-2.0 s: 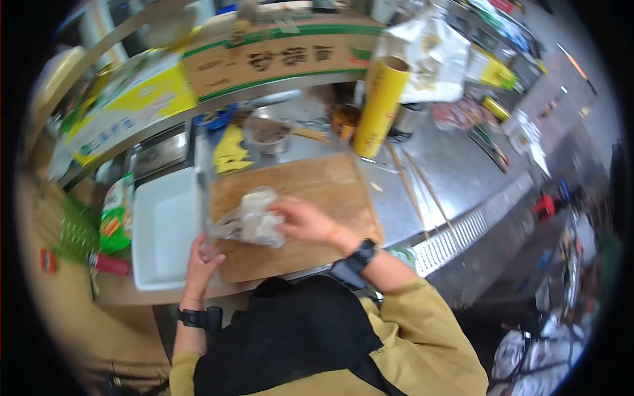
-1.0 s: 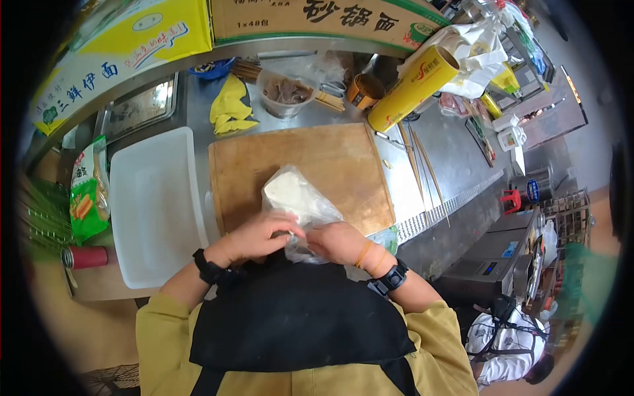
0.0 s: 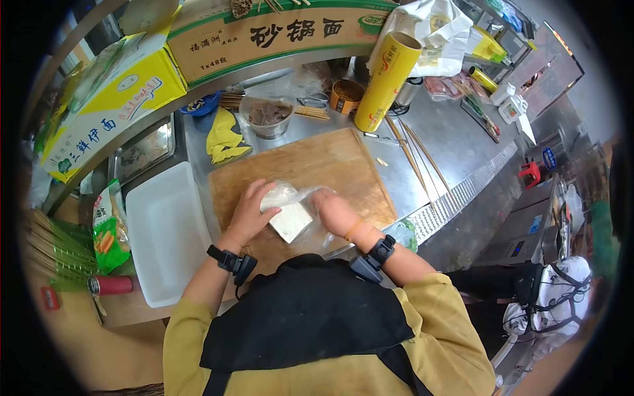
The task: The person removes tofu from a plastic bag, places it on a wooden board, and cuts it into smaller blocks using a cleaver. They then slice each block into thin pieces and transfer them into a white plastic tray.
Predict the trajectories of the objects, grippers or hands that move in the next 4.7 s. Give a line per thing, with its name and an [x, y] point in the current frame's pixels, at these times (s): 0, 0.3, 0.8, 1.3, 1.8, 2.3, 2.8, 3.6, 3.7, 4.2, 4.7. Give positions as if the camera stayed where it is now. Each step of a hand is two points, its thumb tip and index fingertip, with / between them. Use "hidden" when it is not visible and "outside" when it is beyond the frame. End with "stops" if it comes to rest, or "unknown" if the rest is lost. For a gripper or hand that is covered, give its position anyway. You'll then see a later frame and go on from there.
white tofu block: [287, 215] [284, 212] [279, 210] [280, 209] [297, 197] [395, 189] [428, 195] [459, 208] [467, 215] [484, 240] [478, 226]
clear plastic bag: [302, 213] [289, 210] [263, 198] [279, 204] [276, 195] [332, 185] [359, 184] [403, 216] [408, 224] [408, 239] [397, 238]
left hand: [276, 208]/[272, 187] [262, 186]/[260, 186] [246, 185]/[249, 190] [250, 203]/[256, 198] [272, 187]/[279, 184] [355, 161]/[359, 159] [376, 161]/[379, 157] [436, 224]/[436, 219] [432, 226]/[433, 222] [428, 232]/[423, 228] [422, 238]/[420, 238]
right hand: [317, 209]/[314, 204] [291, 190]/[293, 191] [278, 206]/[284, 188] [274, 236]/[271, 191] [304, 215]/[310, 170] [408, 183]/[392, 169] [439, 193]/[431, 181] [469, 215]/[462, 204] [478, 223]/[471, 213] [495, 247]/[487, 236] [492, 225]/[478, 214]

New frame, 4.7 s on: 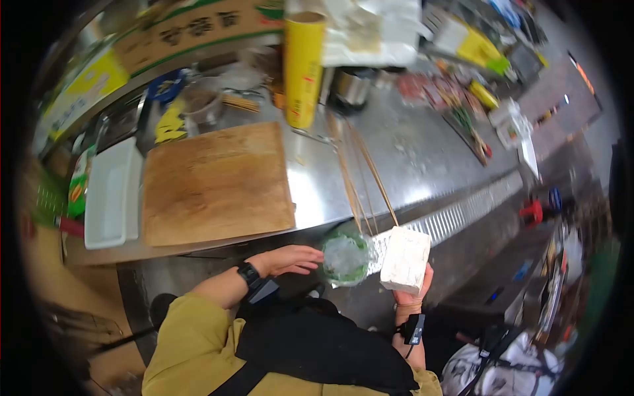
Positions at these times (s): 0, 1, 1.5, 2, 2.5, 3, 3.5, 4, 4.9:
white tofu block: [405, 259] [220, 173] [214, 171] [180, 177] [183, 176] [200, 174] [213, 168] [220, 171] [220, 171]
left hand: [315, 255]/[322, 256] [173, 191]/[182, 187] [198, 174]/[206, 164] [163, 174]/[171, 167] [166, 172]/[178, 166] [171, 176]/[180, 174] [202, 162]/[201, 154] [151, 196]/[159, 191] [118, 263]/[116, 261]
right hand: [429, 263]/[413, 244] [219, 160]/[226, 159] [205, 176]/[224, 159] [188, 169]/[202, 149] [184, 168]/[199, 157] [204, 162]/[213, 152] [215, 160]/[223, 156] [263, 139]/[263, 143] [242, 110]/[245, 101]

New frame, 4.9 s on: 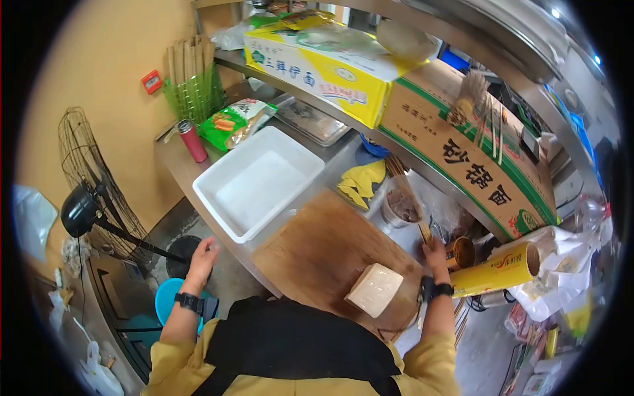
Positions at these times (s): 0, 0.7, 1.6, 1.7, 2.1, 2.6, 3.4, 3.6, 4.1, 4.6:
cleaver with wooden handle: [512, 369] [512, 369] [512, 369] [512, 369] [512, 369] [512, 369] [508, 367] [507, 367] outside [392, 370]
left hand: [216, 246]/[213, 238] [233, 209]/[234, 200] [225, 231]/[232, 227] [235, 249]/[242, 246] [272, 327]/[277, 326] [329, 365]/[331, 365] unknown
right hand: [424, 245]/[431, 237] [375, 327]/[386, 321] [375, 332]/[385, 331] [374, 332]/[384, 328] outside outside unknown

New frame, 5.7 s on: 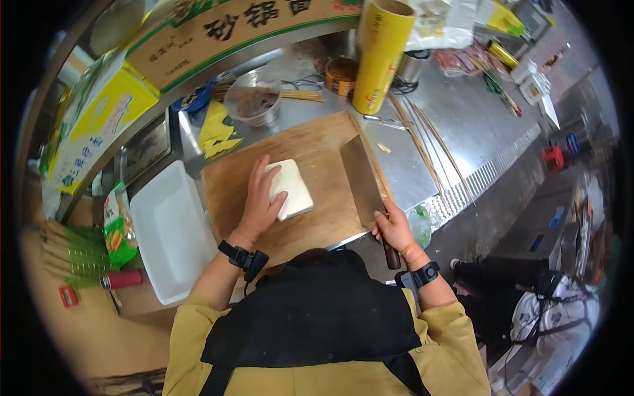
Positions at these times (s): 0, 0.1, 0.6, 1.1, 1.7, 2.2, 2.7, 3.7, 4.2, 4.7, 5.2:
white tofu block: [289, 189] [278, 190] [280, 189] [273, 190] [286, 181] [290, 181] stops
cleaver with wooden handle: [362, 180] [349, 173] [326, 153] [327, 163] [327, 163] [339, 164] [342, 175] [310, 178] [334, 175] [311, 180] [360, 178]
left hand: [284, 192]/[278, 169] [268, 196]/[252, 172] [265, 190]/[257, 177] [255, 187]/[262, 177] [271, 183]/[268, 172] [257, 196]/[260, 186] [265, 209]/[266, 195] [284, 185]/[266, 165] [281, 181]/[264, 162] [284, 181]/[268, 159] [272, 172]/[266, 160]
right hand: [376, 212]/[373, 204] [368, 202]/[364, 197] [328, 180]/[329, 165] [271, 196]/[276, 166] [292, 175]/[293, 168] [360, 204]/[366, 183] [364, 206]/[364, 206] [339, 233]/[346, 231] [355, 227]/[358, 222] [342, 233]/[348, 232] [375, 224]/[376, 220]

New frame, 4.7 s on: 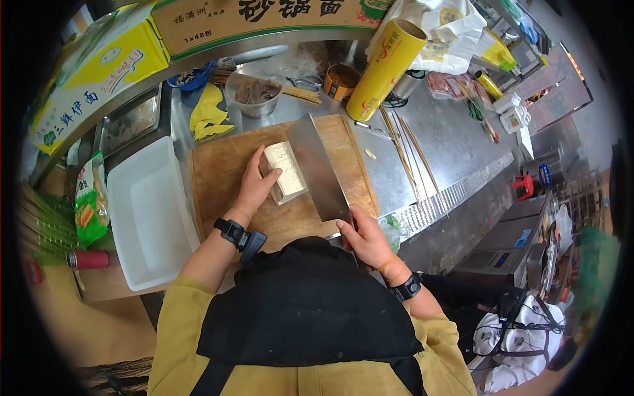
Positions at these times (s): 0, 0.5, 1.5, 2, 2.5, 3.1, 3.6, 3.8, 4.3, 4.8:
white tofu block: [284, 172] [287, 173] [285, 187] [272, 202] [279, 184] stops
cleaver with wooden handle: [318, 168] [359, 174] [340, 142] [332, 138] [332, 138] [331, 144] [290, 184] stops
left hand: [278, 170]/[263, 148] [269, 160]/[261, 148] [274, 166]/[273, 169] [248, 192]/[252, 183] [273, 179]/[258, 168] [271, 191]/[254, 167] [274, 194]/[257, 165] stops
right hand: [338, 223]/[344, 223] [367, 219]/[367, 216] [349, 180]/[351, 172] [300, 190]/[299, 184] [277, 158]/[275, 150] [344, 191]/[343, 183] [319, 243]/[325, 239] stops

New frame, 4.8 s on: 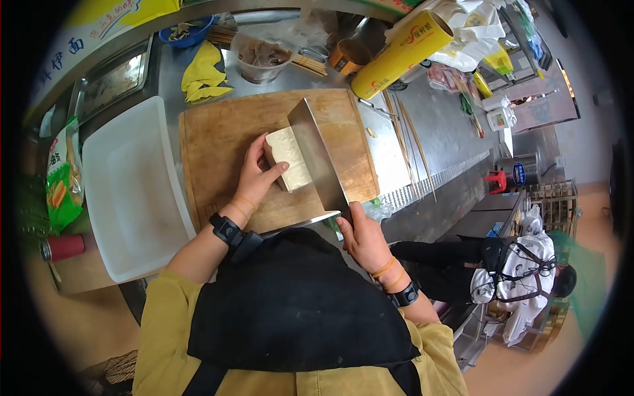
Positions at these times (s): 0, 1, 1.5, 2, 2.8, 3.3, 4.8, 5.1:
white tofu block: [288, 159] [294, 158] [294, 158] [290, 158] [289, 159] [290, 158] [313, 161] [304, 162]
cleaver with wooden handle: [317, 156] [314, 152] [312, 149] [310, 150] [312, 152] [312, 152] [375, 144] [406, 140]
flat tofu slab: hidden hidden hidden hidden hidden hidden [361, 148] [375, 148]
left hand: [287, 165]/[267, 135] [288, 166]/[270, 135] [288, 166]/[270, 134] [288, 165]/[269, 134] [287, 166]/[268, 137] [288, 165]/[270, 136] [311, 149]/[299, 124] [307, 150]/[279, 118]
right hand: [339, 219]/[350, 218] [337, 224]/[347, 220] [337, 221]/[347, 216] [336, 220]/[348, 215] [335, 221]/[347, 217] [333, 220]/[344, 217] [388, 178]/[382, 183] [413, 186]/[407, 186]

